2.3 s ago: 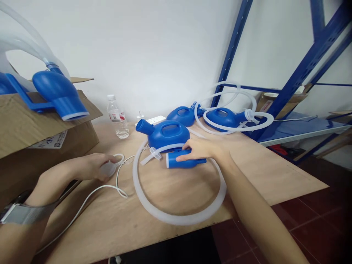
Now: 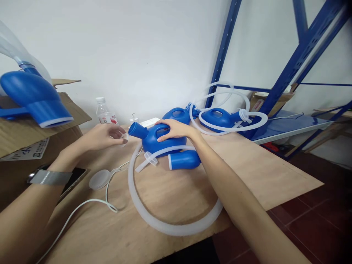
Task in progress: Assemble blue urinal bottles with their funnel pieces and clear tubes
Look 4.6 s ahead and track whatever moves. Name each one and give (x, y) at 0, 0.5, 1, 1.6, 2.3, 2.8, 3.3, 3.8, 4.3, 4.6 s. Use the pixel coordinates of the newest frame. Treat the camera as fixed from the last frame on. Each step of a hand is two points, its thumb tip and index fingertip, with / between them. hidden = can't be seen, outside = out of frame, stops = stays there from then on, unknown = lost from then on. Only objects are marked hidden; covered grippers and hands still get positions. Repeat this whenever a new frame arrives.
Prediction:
small white plastic ring: (126, 136) (132, 127) (133, 127) (133, 128) stops
left hand: (127, 139)/(125, 135) (135, 125)/(134, 123) (138, 130)/(135, 121) (139, 134)/(138, 119) (138, 137)/(139, 124) (138, 134)/(137, 125) (138, 135)/(136, 129) (130, 154)/(129, 146) (151, 163)/(144, 160) (148, 156)/(148, 154)

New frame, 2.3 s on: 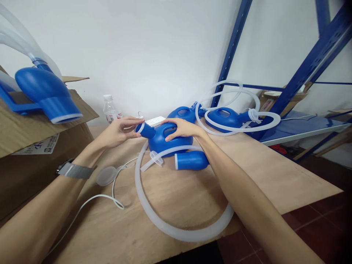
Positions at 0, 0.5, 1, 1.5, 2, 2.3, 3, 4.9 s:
blue funnel piece with handle: (192, 161) (192, 161) (192, 161) (192, 161) (192, 161) (192, 161) (185, 163) (185, 178)
translucent round lid with strap: (106, 176) (106, 176) (106, 176) (106, 176) (105, 177) (104, 177) (102, 178) (160, 174)
left hand: (144, 135)/(146, 122) (145, 131)/(143, 123) (145, 133)/(142, 127) (136, 151)/(135, 143) (157, 161)/(149, 158) (154, 154)/(154, 153) (111, 184)/(110, 170) (166, 183)/(172, 157)
right hand: (165, 140)/(159, 125) (165, 140)/(160, 125) (164, 141)/(160, 125) (165, 140)/(161, 124) (165, 139)/(160, 123) (166, 138)/(161, 121) (188, 181)/(173, 157) unknown

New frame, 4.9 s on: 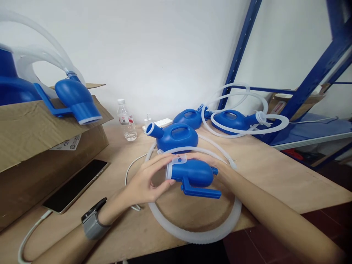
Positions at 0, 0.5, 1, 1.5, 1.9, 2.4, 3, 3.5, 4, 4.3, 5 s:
blue funnel piece with handle: (192, 174) (169, 148) (173, 148) (176, 155) (176, 157) (172, 163) (169, 164) (173, 164) (176, 170) stops
translucent round lid with strap: (169, 170) (149, 149) (158, 150) (162, 158) (160, 160) (155, 170) (152, 171) (163, 175) (169, 180) stops
left hand: (174, 179)/(180, 156) (158, 148)/(153, 140) (164, 159)/(158, 140) (165, 170)/(165, 146) (165, 157)/(167, 145) (163, 154)/(160, 165) (162, 154)/(159, 163) (169, 156)/(165, 165) (171, 161)/(167, 170) (171, 162)/(172, 162) (167, 161)/(173, 163)

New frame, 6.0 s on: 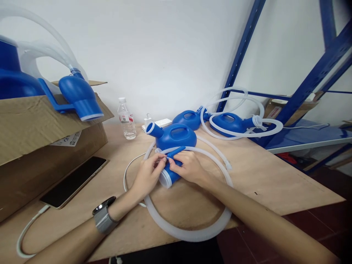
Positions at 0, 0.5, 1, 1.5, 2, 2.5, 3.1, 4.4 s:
blue funnel piece with handle: (172, 172) (172, 172) (173, 175) (171, 174) (177, 155) (183, 166) (171, 167) (171, 167)
clear corrugated tube with cap: (188, 235) (188, 235) (188, 235) (188, 235) (188, 235) (191, 232) (195, 258) (134, 230)
translucent round lid with strap: (165, 179) (164, 178) (165, 181) (164, 180) (168, 158) (176, 173) (159, 180) (159, 180)
left hand: (166, 158)/(169, 161) (167, 157)/(169, 161) (166, 160)/(167, 166) (165, 153)/(166, 162) (155, 153)/(157, 152) (157, 155)/(160, 153) (140, 129)/(135, 128) (135, 112)/(137, 107)
right hand: (169, 158)/(177, 168) (168, 158)/(174, 168) (167, 159)/(174, 171) (165, 160)/(171, 169) (175, 145)/(182, 156) (175, 157)/(182, 161) (183, 143)/(183, 148) (187, 119)/(185, 118)

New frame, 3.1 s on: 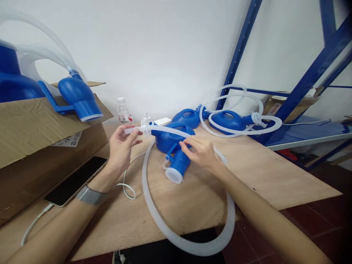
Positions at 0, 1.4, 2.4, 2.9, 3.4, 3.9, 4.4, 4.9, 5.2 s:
clear corrugated tube with cap: (190, 248) (148, 233) (153, 222) (154, 218) (175, 225) (181, 225) (177, 226) (178, 227) (180, 224)
left hand: (140, 128)/(135, 127) (134, 111)/(136, 106) unknown
right hand: (182, 141)/(182, 146) (184, 118)/(183, 117) (150, 86)/(138, 102) (179, 118)/(179, 127) (179, 119)/(181, 127) stops

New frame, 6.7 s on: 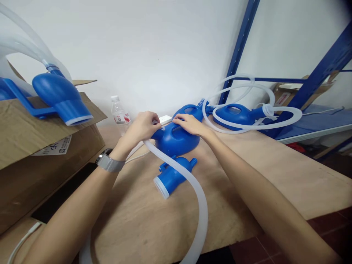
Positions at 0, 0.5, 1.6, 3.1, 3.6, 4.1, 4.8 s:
blue funnel piece with handle: (175, 175) (175, 175) (175, 175) (175, 175) (175, 175) (181, 178) (205, 164)
blue urinal bottle: (177, 139) (175, 140) (176, 140) (193, 133) (208, 130) (202, 131) (202, 131)
clear corrugated tube with cap: (199, 238) (194, 250) (196, 245) (155, 254) (109, 196) (85, 166) (85, 166)
left hand: (160, 125)/(159, 126) (159, 123)/(159, 127) (159, 125)/(157, 130) (160, 160)/(171, 140) unknown
right hand: (172, 120)/(172, 125) (162, 127)/(164, 127) (163, 128)/(164, 127) (183, 119)/(188, 121) (202, 111)/(211, 116) (247, 127)/(240, 125) (240, 140)/(240, 140)

